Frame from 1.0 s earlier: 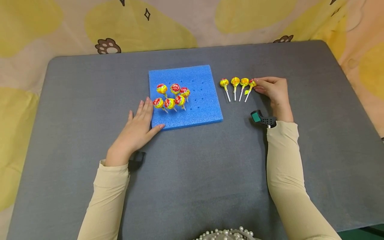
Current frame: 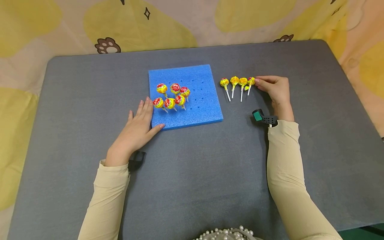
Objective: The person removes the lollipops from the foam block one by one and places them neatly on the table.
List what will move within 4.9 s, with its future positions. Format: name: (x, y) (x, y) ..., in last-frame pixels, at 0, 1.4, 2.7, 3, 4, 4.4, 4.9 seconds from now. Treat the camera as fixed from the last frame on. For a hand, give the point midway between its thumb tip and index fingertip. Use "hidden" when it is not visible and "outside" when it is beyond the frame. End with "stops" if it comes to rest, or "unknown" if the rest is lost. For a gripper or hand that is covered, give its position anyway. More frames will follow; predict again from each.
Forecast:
right hand: (253, 79) (250, 82) (251, 81) (253, 79) (213, 80) (196, 90) (187, 92)

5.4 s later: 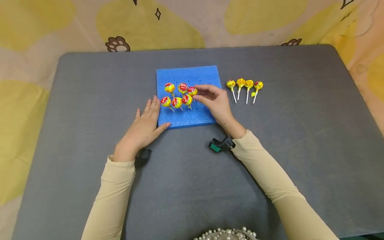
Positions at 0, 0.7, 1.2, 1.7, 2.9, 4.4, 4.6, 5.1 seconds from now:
yellow and red lollipop: (193, 93) (198, 91) (200, 90) (200, 91) (202, 90) (233, 79) (245, 79) (261, 79)
right hand: (193, 92) (199, 90) (200, 87) (201, 88) (203, 87) (236, 75) (248, 74) (266, 74)

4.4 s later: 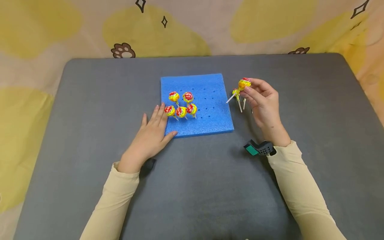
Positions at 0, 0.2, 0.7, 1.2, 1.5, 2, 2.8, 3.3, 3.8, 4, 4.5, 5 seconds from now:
yellow and red lollipop: (240, 89) (252, 89) (270, 88) (275, 95) (274, 98) (273, 99) stops
right hand: (243, 83) (255, 83) (273, 83) (278, 90) (276, 92) (274, 92) (274, 91) (281, 86) (259, 81) (248, 83) (222, 90) (203, 99)

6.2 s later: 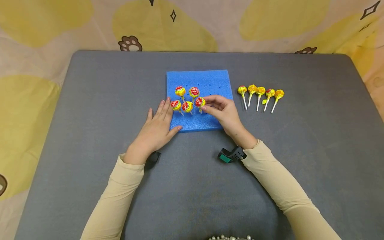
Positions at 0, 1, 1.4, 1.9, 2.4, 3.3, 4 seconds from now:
yellow and red lollipop: (200, 105) (211, 102) (222, 108) (245, 106) (254, 111) (249, 113) (246, 113)
right hand: (200, 104) (213, 100) (224, 105) (247, 102) (254, 105) (246, 109) (245, 113)

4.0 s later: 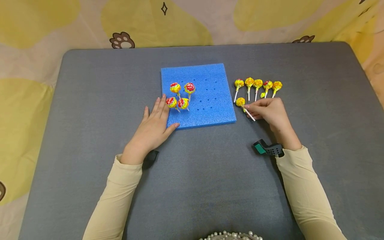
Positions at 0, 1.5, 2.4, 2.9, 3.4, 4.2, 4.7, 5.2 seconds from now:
right hand: (243, 107) (242, 115) (225, 95) (203, 88) (194, 89) (190, 90) (188, 90) (192, 90)

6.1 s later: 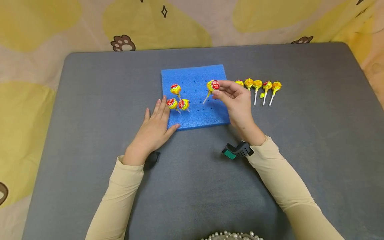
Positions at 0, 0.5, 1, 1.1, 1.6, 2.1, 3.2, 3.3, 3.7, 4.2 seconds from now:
yellow and red lollipop: (211, 90) (233, 91) (250, 87) (254, 87) (256, 101) (253, 106) (251, 109) (251, 109) (251, 108) (251, 105)
right hand: (211, 88) (234, 88) (252, 83) (255, 83) (256, 95) (252, 100) (249, 104) (249, 104) (252, 103) (252, 101)

